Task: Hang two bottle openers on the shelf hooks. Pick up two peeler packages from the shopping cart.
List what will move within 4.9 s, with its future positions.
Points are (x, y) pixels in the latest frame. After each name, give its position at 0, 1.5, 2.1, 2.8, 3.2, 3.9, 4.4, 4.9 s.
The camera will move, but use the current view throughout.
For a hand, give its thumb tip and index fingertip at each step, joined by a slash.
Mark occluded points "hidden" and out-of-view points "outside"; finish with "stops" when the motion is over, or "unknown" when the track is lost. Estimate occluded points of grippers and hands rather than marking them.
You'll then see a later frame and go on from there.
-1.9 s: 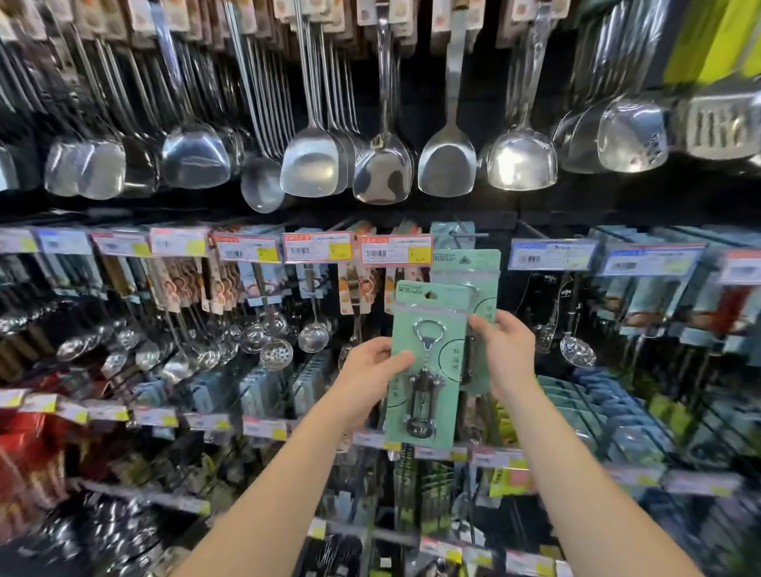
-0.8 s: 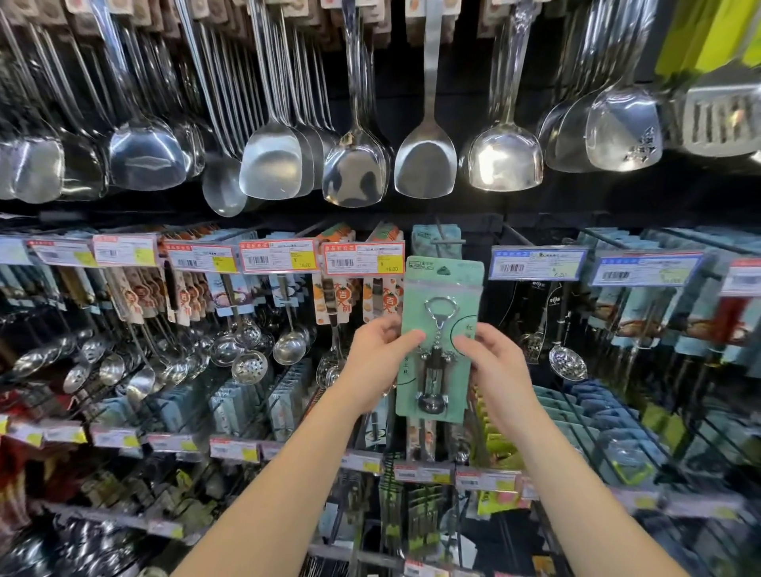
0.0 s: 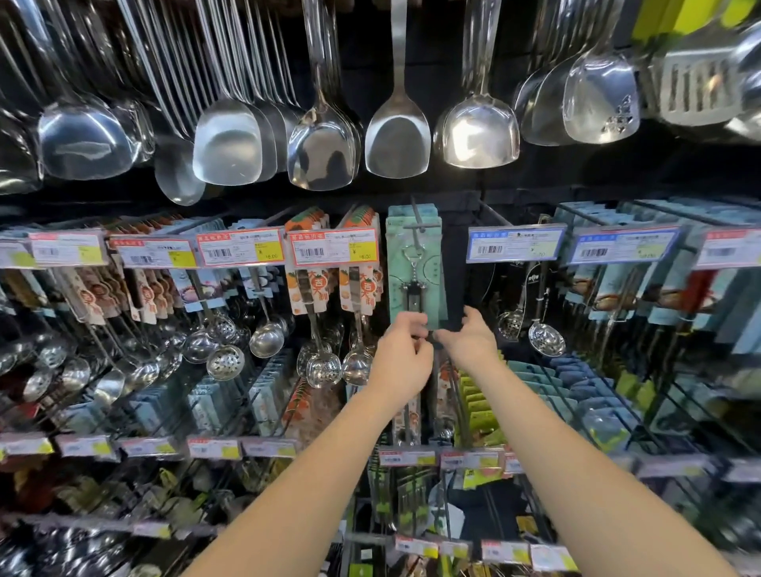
left hand: (420, 342)/(426, 321) outside outside outside outside outside outside outside
right hand: (432, 333)/(461, 311) outside outside outside outside outside outside outside

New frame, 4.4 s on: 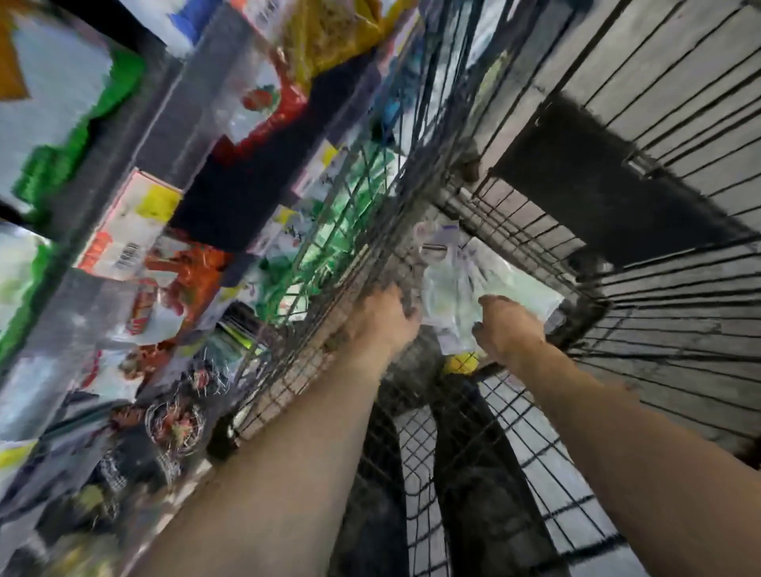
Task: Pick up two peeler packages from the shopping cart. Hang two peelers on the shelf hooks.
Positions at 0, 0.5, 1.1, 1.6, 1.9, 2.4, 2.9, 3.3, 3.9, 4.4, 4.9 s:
pale green peeler in white package: (478, 303) (472, 312) (475, 332) (429, 426) outside outside outside outside outside outside outside
pale green peeler in white package: (440, 276) (443, 275) (408, 310) (309, 493) outside outside outside hidden hidden outside outside
left hand: (418, 304)/(399, 297) (447, 294)/(425, 286) (430, 329)/(403, 317) (348, 515)/(317, 473) outside outside outside outside unknown
right hand: (478, 325)/(483, 310) (462, 299)/(475, 291) (492, 328)/(483, 320) (446, 436)/(436, 403) outside outside outside outside outside outside outside

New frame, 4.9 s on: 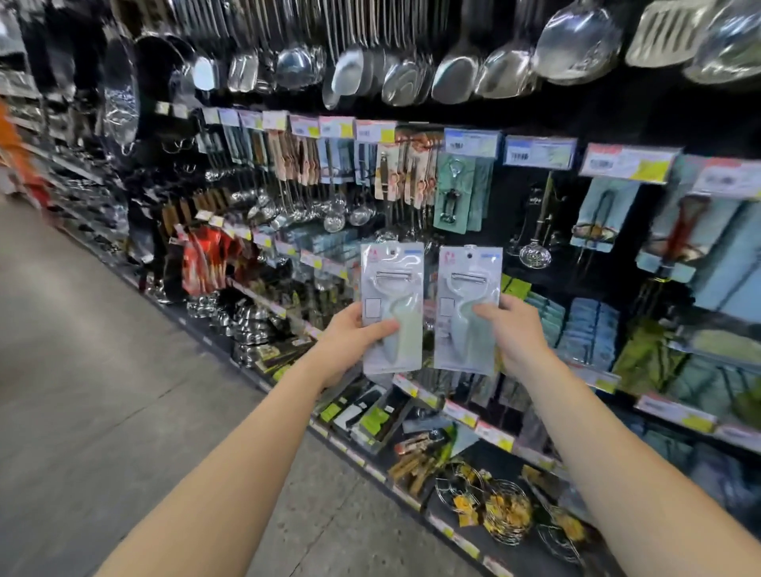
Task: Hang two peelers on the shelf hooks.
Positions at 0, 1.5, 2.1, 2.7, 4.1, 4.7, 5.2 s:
pale green peeler in white package: (467, 309) (459, 197) (458, 200) stops
pale green peeler in white package: (392, 308) (408, 222) (406, 226) (408, 226) (409, 237) stops
left hand: (394, 326)/(391, 313) (404, 233)/(410, 223) (403, 235)/(409, 226) (403, 236)/(409, 229) (404, 247)/(409, 239) stops
right hand: (473, 309)/(473, 303) (459, 194)/(464, 189) (460, 195)/(467, 197) (465, 197)/(467, 195) (465, 199)/(469, 187) (469, 199)/(473, 188) (469, 194)/(472, 182)

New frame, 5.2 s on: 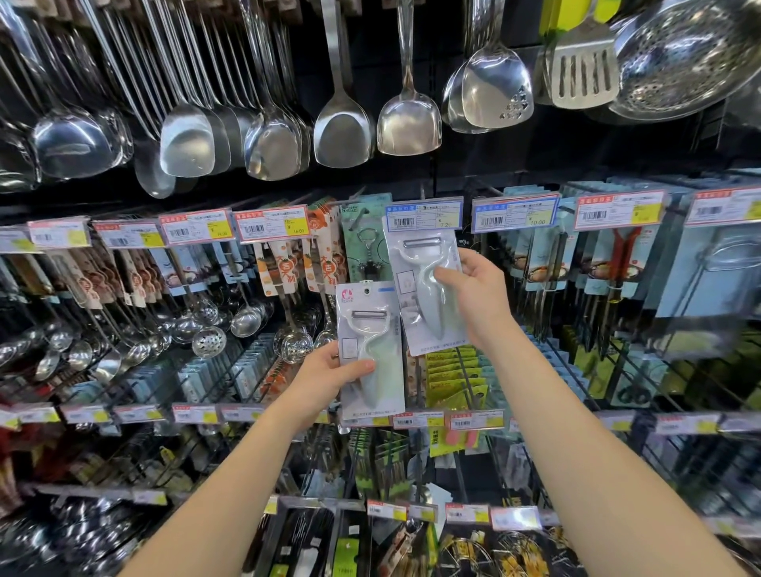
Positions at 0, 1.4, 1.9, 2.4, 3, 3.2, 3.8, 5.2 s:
pale green peeler in white package: (429, 287) (428, 294) (422, 294) (420, 288) (419, 283) (418, 283) (419, 280) (416, 277)
pale green peeler in white package: (370, 350) (363, 344) (361, 353) (358, 355) stops
right hand: (435, 273)/(432, 258) (450, 279)/(443, 266) (424, 255)/(422, 258) (426, 250)/(429, 243) (425, 241)/(429, 241) (423, 240)/(429, 242) (426, 238)/(431, 243) (425, 232)/(434, 235)

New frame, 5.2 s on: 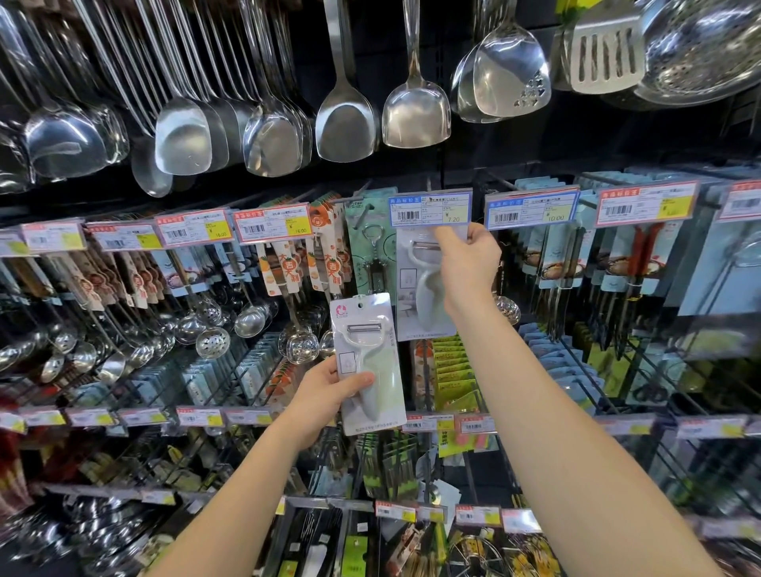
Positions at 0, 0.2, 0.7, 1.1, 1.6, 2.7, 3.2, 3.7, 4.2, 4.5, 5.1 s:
pale green peeler in white package: (426, 277) (425, 266) (419, 265) (420, 264) (421, 263) (430, 265) (431, 260) (427, 197) stops
pale green peeler in white package: (367, 363) (370, 365) (369, 369) (369, 374) (371, 380) (375, 364) (390, 338) (417, 308) (424, 299) (422, 293) (430, 291)
left hand: (371, 376)/(368, 361) (373, 378)/(371, 363) (371, 383)/(370, 368) (370, 388)/(369, 373) (374, 395)/(372, 381) (377, 380)/(375, 365) (392, 355)/(390, 335) (418, 326)/(415, 305) (425, 309)/(427, 292) (422, 306)/(425, 286) (431, 298)/(433, 282)
right hand: (434, 230)/(444, 233) (435, 224)/(444, 228) (428, 227)/(432, 210) (426, 224)/(429, 213) (431, 228)/(438, 218) (441, 237)/(441, 228) (437, 237)/(448, 242) (458, 260)/(456, 259) (428, 282)/(432, 279) (424, 283)/(426, 266) (436, 273)/(434, 258)

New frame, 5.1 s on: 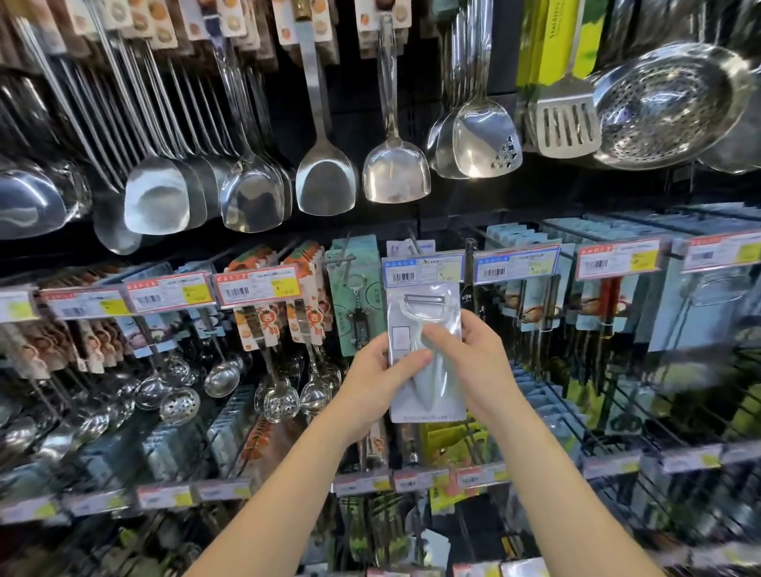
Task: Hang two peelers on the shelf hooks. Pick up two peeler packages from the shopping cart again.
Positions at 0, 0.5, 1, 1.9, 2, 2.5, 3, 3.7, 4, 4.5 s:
pale green peeler in white package: (424, 347) (424, 323) (407, 299) hidden hidden hidden hidden hidden hidden hidden
left hand: (425, 354)/(425, 336) (422, 333)/(400, 324) (450, 369)/(444, 347) outside outside outside outside outside outside outside
right hand: (429, 328)/(425, 313) (425, 304)/(427, 305) (465, 364)/(469, 354) outside unknown

